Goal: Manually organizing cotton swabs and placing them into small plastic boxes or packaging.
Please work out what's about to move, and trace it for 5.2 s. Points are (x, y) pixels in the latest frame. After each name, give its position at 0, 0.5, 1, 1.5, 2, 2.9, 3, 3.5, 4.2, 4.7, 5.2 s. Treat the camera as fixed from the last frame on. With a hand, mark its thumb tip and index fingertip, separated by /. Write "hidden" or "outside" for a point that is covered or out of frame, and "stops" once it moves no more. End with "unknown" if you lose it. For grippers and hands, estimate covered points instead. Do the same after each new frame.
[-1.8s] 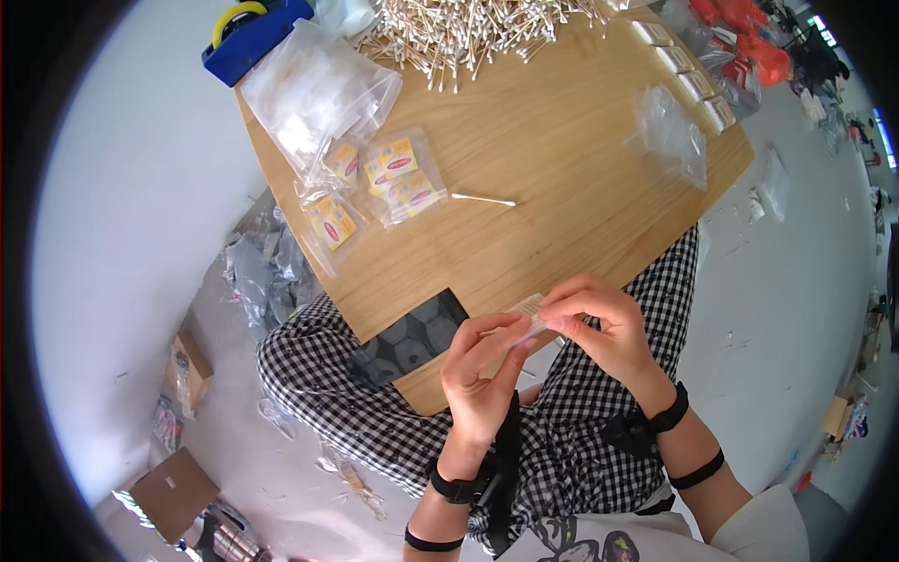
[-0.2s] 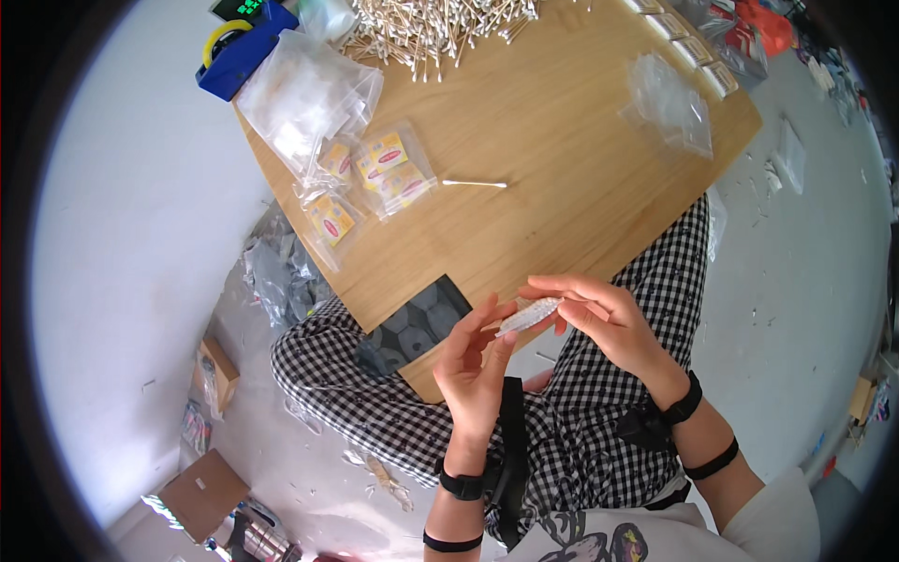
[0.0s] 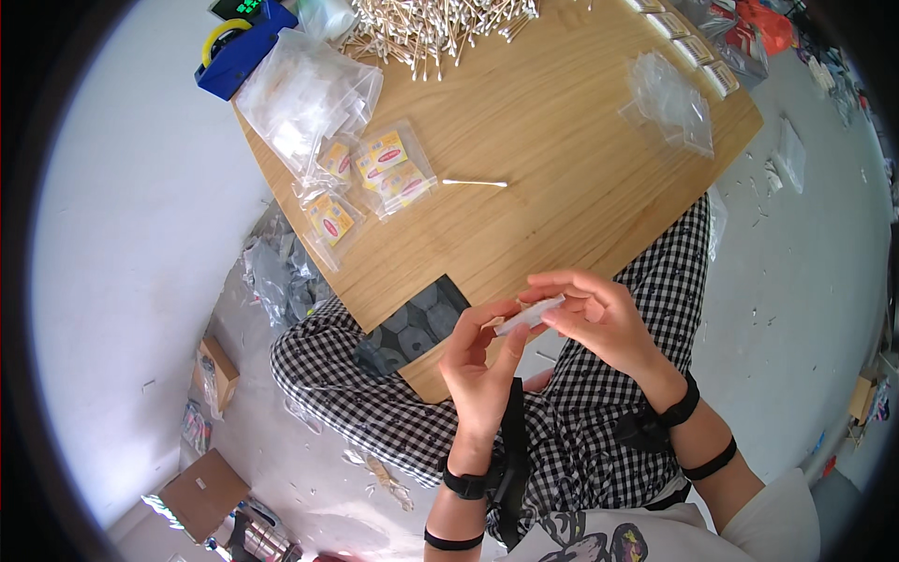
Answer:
clear bag of cotton swabs with yellow label: (530, 315) (526, 311) (521, 302) (529, 304) (530, 300) (536, 292) (538, 295) (534, 301) (537, 346) (526, 346) (514, 314)
left hand: (519, 327)/(502, 299) (519, 324)/(512, 307) (501, 322)/(499, 301) (524, 318)/(519, 294) (522, 314)/(517, 288) (513, 312)/(514, 301) (514, 314)/(516, 303) (541, 330)/(510, 300) (556, 398)/(486, 312) (544, 379)/(468, 308) (517, 357)/(448, 288)
right hand: (548, 313)/(531, 280) (544, 309)/(526, 287) (548, 301)/(530, 283) (548, 304)/(533, 289) (545, 305)/(533, 288) (556, 293)/(548, 288) (558, 294)/(551, 290) (581, 290)/(569, 284) (548, 259)/(541, 289) (526, 271)/(518, 306) (564, 274)/(548, 304)

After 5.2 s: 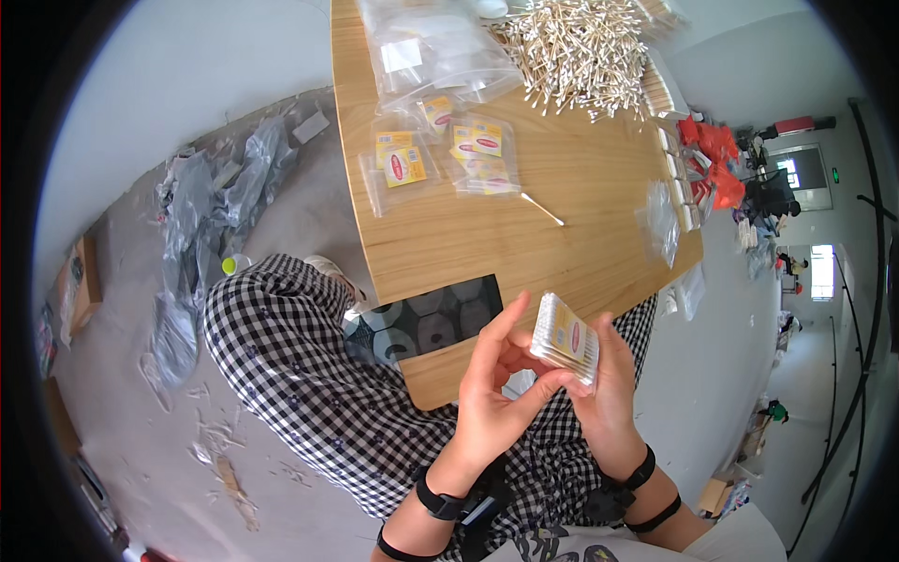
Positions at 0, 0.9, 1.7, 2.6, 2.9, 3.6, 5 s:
clear bag of cotton swabs with yellow label: (566, 339) (574, 332) (567, 346) (564, 342) (566, 343) (566, 344) (584, 367)
left hand: (567, 377)/(520, 296) (554, 373)/(542, 350) (532, 361)/(519, 340) (535, 362)/(517, 336) (535, 360)/(518, 338) (537, 361)/(515, 337) (547, 390)/(548, 372)
right hand: (610, 317)/(589, 337) (625, 328)/(621, 327) (616, 340)/(613, 334) (608, 333)/(603, 331) (610, 333)/(605, 331) (614, 337)/(611, 332) (594, 358)/(605, 338)

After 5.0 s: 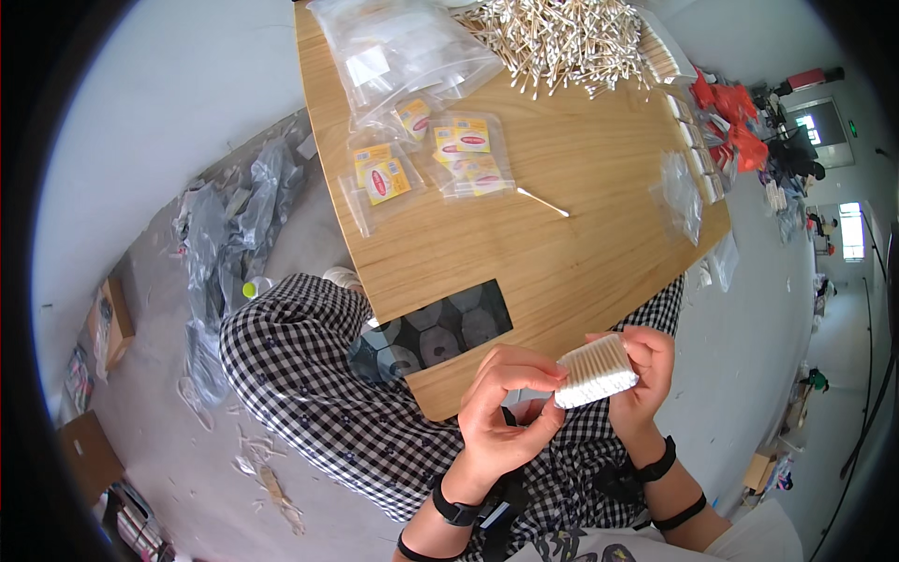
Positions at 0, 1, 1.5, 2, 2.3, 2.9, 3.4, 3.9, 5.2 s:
clear bag of cotton swabs with yellow label: (596, 371) (587, 348) (582, 354) (553, 367) (541, 370) (539, 370) (540, 369) (552, 374) (554, 342)
left hand: (556, 397)/(552, 382) (577, 383)/(565, 342) (561, 377)/(560, 347) (507, 353)/(532, 344) (495, 346)/(514, 342) (489, 342)/(505, 355) (483, 349)/(506, 356) (497, 367)/(510, 354) (546, 354)/(550, 327)
right hand: (609, 358)/(621, 335) (580, 377)/(589, 338) (597, 365)/(603, 319) (587, 344)/(574, 335) (573, 340)/(566, 338) (572, 341)/(565, 339) (578, 347)/(554, 336) (569, 378)/(565, 335) (576, 343)/(575, 330)

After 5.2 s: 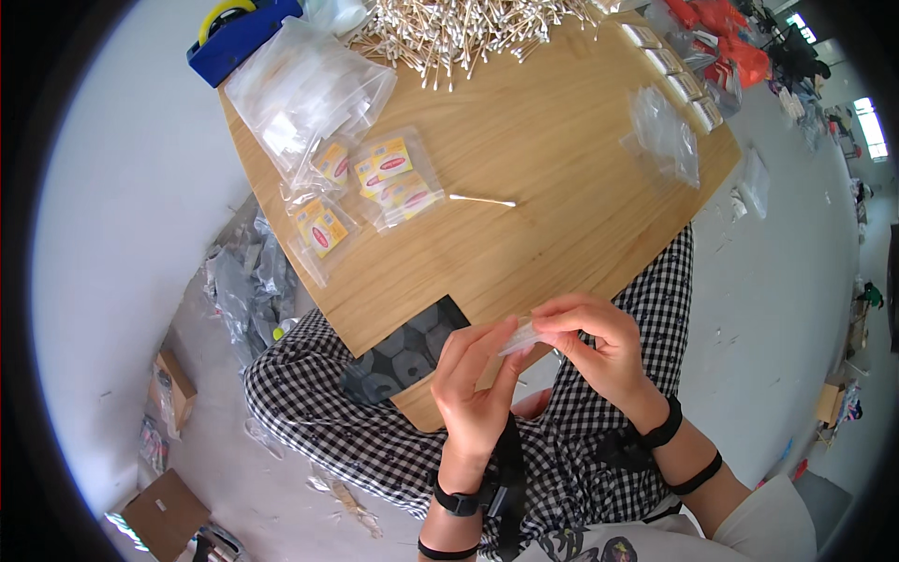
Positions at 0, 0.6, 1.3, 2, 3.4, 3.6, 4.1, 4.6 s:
clear bag of cotton swabs with yellow label: (521, 339) (525, 344) (520, 331) (517, 344) (512, 365) (511, 376) (534, 354) (534, 314)
left hand: (520, 350)/(512, 325) (519, 362)/(518, 340) (516, 351)/(510, 339) (517, 346)/(514, 333) (457, 352)/(463, 349) (455, 358)/(460, 371) (476, 362)/(477, 366) (519, 366)/(511, 357)
right hand: (547, 336)/(540, 324) (541, 344)/(539, 336) (542, 331)/(543, 329) (546, 334)/(540, 327) (533, 370)/(528, 333) (530, 379)/(521, 339) (551, 355)/(558, 284) (550, 365)/(561, 321)

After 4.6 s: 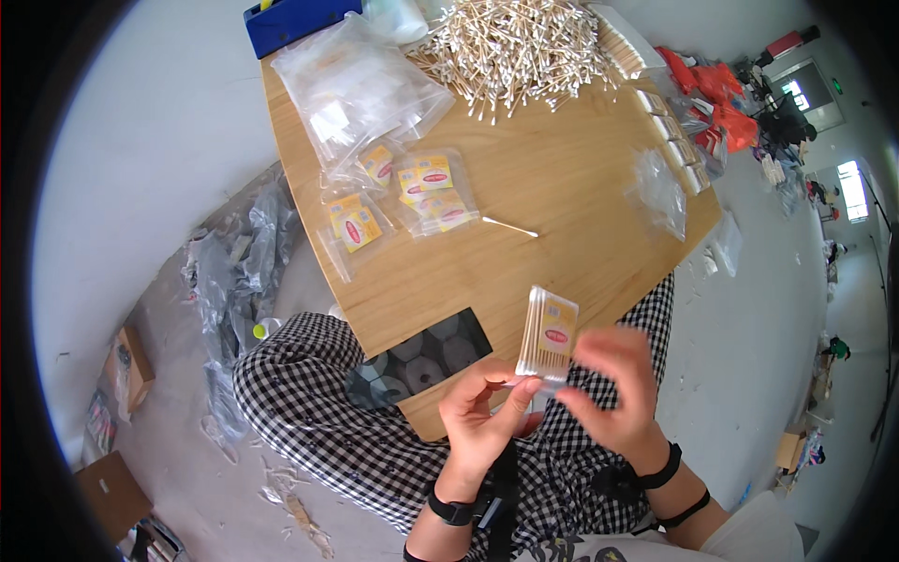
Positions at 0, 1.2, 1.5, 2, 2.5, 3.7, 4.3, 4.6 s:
clear bag of cotton swabs with yellow label: (549, 337) (545, 361) (563, 354) (566, 356) (556, 369) (576, 350) (578, 349) (570, 351)
left hand: (532, 384)/(525, 375) (530, 363)/(500, 333) (502, 367)/(502, 347) (554, 400)/(532, 382) (564, 407)/(545, 395) (545, 386)/(528, 370) (543, 384)/(529, 371) (549, 388)/(547, 380)
right hand: (561, 383)/(582, 342) (583, 309)/(576, 331) (608, 297)/(601, 326) (605, 302)/(587, 328) (569, 326)/(552, 343) (630, 309)/(616, 334) (633, 306)/(620, 334) (620, 307)/(611, 333)

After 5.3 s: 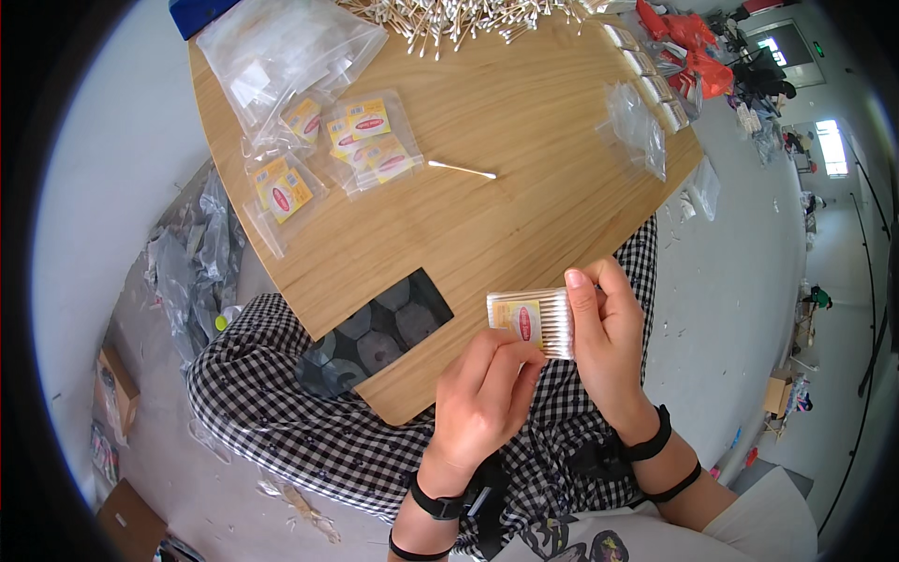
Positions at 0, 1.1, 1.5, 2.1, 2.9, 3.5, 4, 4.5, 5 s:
clear bag of cotton swabs with yellow label: (532, 322) (534, 322) (532, 324) (552, 318) (561, 313) (561, 314) (542, 318) (547, 309) (544, 310)
left hand: (533, 366)/(533, 357) (533, 364)/(533, 355) (532, 365)/(524, 352) (499, 365)/(490, 354) (511, 356)/(486, 334) (522, 358)/(505, 345) (498, 342)/(494, 348) (507, 353)/(497, 340) (508, 355)/(496, 344)
right hand: (573, 272)/(576, 295) (579, 267)/(576, 292) (573, 266)/(573, 294) (604, 254)/(596, 288) (615, 262)/(610, 291) (616, 262)/(612, 288) (593, 278)/(600, 292) (597, 265)/(601, 278) (595, 264)/(598, 281)

